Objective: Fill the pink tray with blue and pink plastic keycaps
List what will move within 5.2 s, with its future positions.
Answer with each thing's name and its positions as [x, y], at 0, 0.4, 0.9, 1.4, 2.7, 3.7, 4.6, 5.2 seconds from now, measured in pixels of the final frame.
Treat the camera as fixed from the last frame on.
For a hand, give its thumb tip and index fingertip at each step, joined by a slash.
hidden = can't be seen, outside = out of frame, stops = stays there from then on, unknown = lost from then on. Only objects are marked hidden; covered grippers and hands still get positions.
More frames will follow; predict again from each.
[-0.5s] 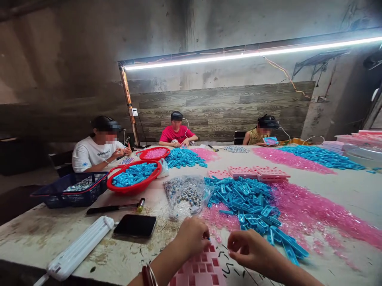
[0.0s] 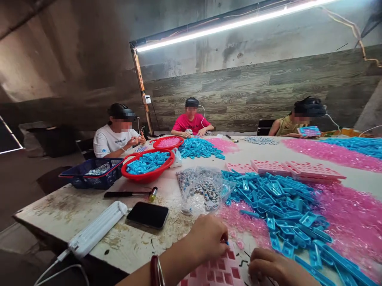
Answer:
pink keyboard tray: [214, 272] [214, 272] [214, 272] [214, 272] [214, 272] [214, 272] [227, 267] [219, 259]
small blue-stem key switch: [226, 242] [234, 245] [237, 248] [234, 246] [241, 255] [241, 255] hidden hidden
left hand: [227, 247]/[227, 243] [234, 248]/[235, 245] [236, 253]/[239, 248] [231, 250]/[237, 248] [245, 264]/[245, 263] [232, 259]/[239, 255] [252, 268]/[245, 256] [251, 273]/[246, 260]

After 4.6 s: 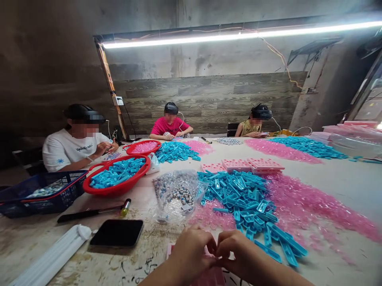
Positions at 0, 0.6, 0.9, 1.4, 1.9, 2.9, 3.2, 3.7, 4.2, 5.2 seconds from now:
pink keyboard tray: [200, 272] [193, 265] [193, 264] [193, 258] [193, 255] [205, 285] stops
small blue-stem key switch: hidden hidden hidden hidden hidden hidden hidden [177, 218] [211, 252] [215, 253]
left hand: [222, 265]/[216, 254] [222, 270]/[217, 258] [219, 268]/[218, 257] [213, 261]/[214, 252] [215, 264]/[217, 251] [170, 212]/[172, 217] [166, 218]/[172, 218] [176, 219]/[181, 222] [207, 258]/[215, 265] [207, 255]/[213, 261]
right hand: [213, 265]/[217, 269] [211, 264]/[212, 273] [210, 264]/[218, 281] [215, 268]/[202, 266] [214, 263]/[202, 267] [247, 262]/[232, 246] [237, 252]/[225, 249] [245, 264]/[235, 265] [241, 277]/[234, 280] [238, 262]/[232, 263]

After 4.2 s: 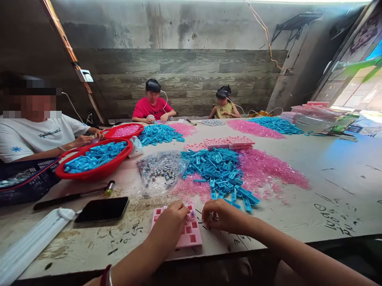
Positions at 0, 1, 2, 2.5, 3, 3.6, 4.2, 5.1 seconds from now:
pink keyboard tray: [178, 227] [178, 227] [178, 227] [178, 227] [178, 227] [176, 235] [176, 234] [175, 229]
left hand: [185, 216]/[191, 219] [185, 214]/[190, 217] [185, 214]/[191, 220] [184, 218]/[190, 206] [183, 223]/[189, 206] [185, 215]/[188, 212] [187, 214]/[190, 214] [189, 216]/[191, 218]
right hand: [211, 224]/[206, 227] [209, 214]/[205, 216] [207, 212]/[203, 213] [202, 211]/[198, 210] [192, 216]/[187, 216] [187, 217]/[183, 218] [185, 217]/[187, 219] [189, 216]/[188, 219]

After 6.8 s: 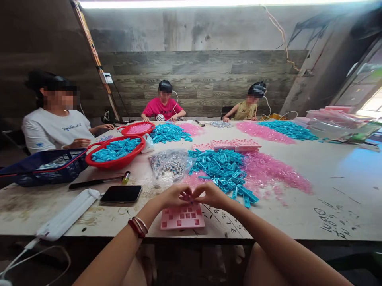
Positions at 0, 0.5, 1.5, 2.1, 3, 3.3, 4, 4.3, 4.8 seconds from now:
small blue-stem key switch: hidden hidden hidden hidden hidden [166, 172] [188, 201] [189, 202] hidden
left hand: [190, 205]/[191, 199] [190, 205]/[191, 199] [191, 204]/[195, 199] [191, 205]/[194, 202] [164, 175]/[169, 174] [166, 175]/[170, 177] [186, 204]/[191, 204] [186, 208]/[191, 212] [188, 205]/[192, 208]
right hand: [195, 201]/[192, 201] [194, 203]/[191, 204] [191, 203]/[191, 206] [193, 204]/[192, 206] [217, 180]/[214, 178] [211, 192]/[206, 189] [201, 199]/[197, 199] [198, 201]/[194, 201] [197, 203]/[195, 201]

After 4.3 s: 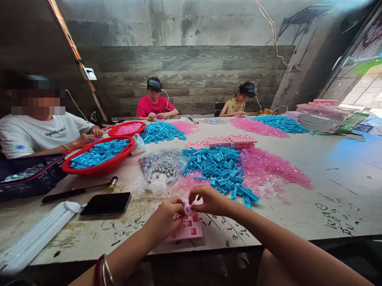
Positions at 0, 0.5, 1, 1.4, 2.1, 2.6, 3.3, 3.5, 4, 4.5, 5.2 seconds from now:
left hand: [181, 216]/[187, 220] [183, 212]/[188, 215] [180, 210]/[184, 216] [179, 209]/[184, 215] [181, 210]/[181, 212] [181, 211]/[182, 211] [180, 208]/[183, 208] [181, 208]/[182, 208] [180, 209]/[184, 211] [180, 208]/[184, 211] [177, 207]/[180, 203]
right hand: [194, 207]/[190, 207] [193, 209]/[191, 207] [194, 212]/[192, 209] [195, 211]/[191, 209] [195, 210]/[192, 209] [196, 209]/[193, 209] [195, 209]/[192, 209] [195, 208]/[192, 208] [193, 210]/[192, 208] [194, 209]/[192, 208] [186, 209]/[185, 205]

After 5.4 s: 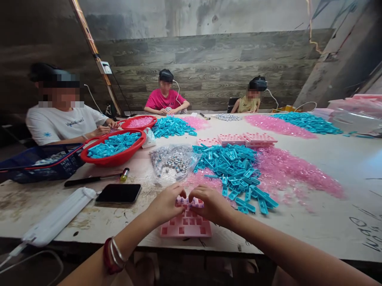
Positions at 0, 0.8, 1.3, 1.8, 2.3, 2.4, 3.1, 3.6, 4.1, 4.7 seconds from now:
left hand: [183, 206]/[185, 201] [190, 209]/[192, 208] [188, 213]/[190, 202] [189, 212]/[188, 204] [191, 209]/[189, 205] [192, 208]/[189, 206] [190, 207]/[190, 207] [188, 207]/[188, 209] [186, 209]/[187, 211] [183, 204]/[189, 201]
right hand: [192, 209]/[189, 206] [199, 205]/[195, 204] [194, 208]/[192, 205] [192, 208]/[188, 209] [191, 209]/[187, 211] [191, 208]/[188, 212] [192, 209]/[190, 211] [191, 208]/[189, 209] [190, 208]/[189, 209] [195, 204]/[187, 199]

